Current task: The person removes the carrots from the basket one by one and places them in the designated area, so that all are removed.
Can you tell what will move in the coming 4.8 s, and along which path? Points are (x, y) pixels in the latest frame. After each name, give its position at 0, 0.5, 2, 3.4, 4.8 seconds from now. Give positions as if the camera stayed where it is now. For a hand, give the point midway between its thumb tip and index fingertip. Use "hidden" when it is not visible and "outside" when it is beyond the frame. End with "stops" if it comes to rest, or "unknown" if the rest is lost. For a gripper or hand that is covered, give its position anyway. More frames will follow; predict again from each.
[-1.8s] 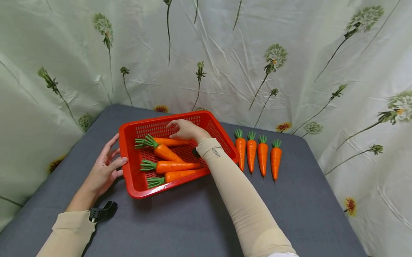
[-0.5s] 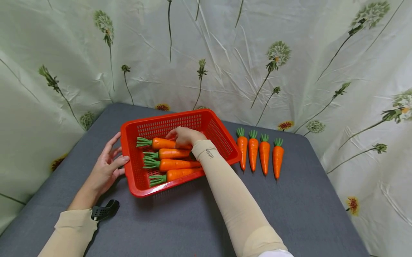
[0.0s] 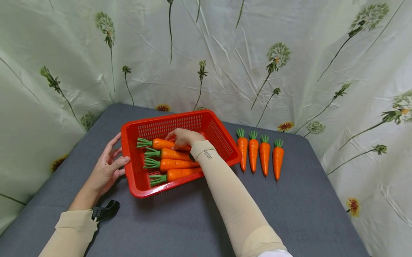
orange toy carrot with green top: (167, 145) (168, 145) (179, 137) (212, 135) (243, 155)
right hand: (166, 145) (167, 145) (178, 138) (212, 136) (242, 156)

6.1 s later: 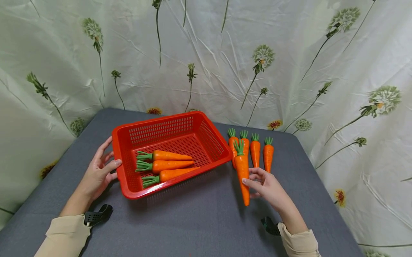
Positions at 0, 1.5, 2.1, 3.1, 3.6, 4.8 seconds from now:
orange toy carrot with green top: (243, 176) (244, 198) (240, 200) stops
right hand: (243, 176) (243, 198) (239, 201) stops

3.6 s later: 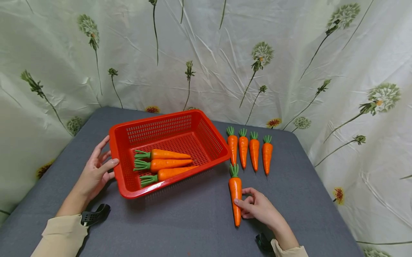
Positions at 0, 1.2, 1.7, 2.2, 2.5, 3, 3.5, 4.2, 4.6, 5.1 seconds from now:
right hand: (236, 198) (237, 197) (240, 195) (245, 188) (246, 180) (242, 169) (238, 159) (222, 148) (212, 143) (203, 139)

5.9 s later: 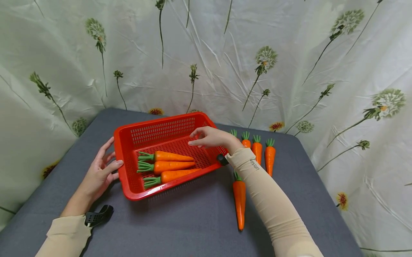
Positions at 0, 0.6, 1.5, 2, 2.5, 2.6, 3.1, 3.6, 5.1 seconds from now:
orange toy carrot with green top: (171, 156) (171, 156) (171, 156) (169, 156) (169, 156) (169, 156) (168, 156) (170, 153) (186, 140)
right hand: (187, 142) (173, 145) (162, 153) (161, 156) (161, 157) (161, 157) (160, 157) (162, 151) (180, 134)

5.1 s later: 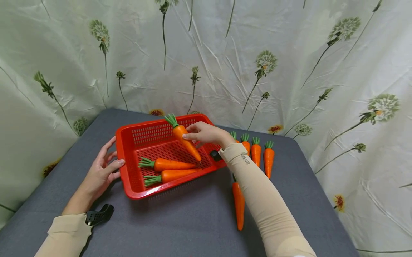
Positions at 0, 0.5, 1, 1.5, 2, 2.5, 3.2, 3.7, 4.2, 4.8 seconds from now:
orange toy carrot with green top: (187, 141) (191, 141) (201, 144) (209, 148) (220, 155) (232, 159) (245, 173) (251, 183) (253, 191) (258, 198)
right hand: (181, 135) (186, 137) (196, 138) (205, 141) (217, 147) (231, 152) (243, 164) (250, 175) (254, 182) (257, 190)

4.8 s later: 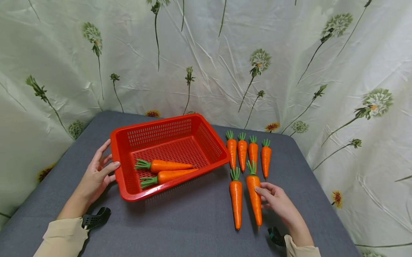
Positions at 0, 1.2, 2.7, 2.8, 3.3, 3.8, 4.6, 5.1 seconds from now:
orange toy carrot with green top: (255, 196) (250, 202) stops
right hand: (254, 188) (250, 195) (249, 196) (249, 196) (252, 194) (256, 188) (250, 163) (240, 154)

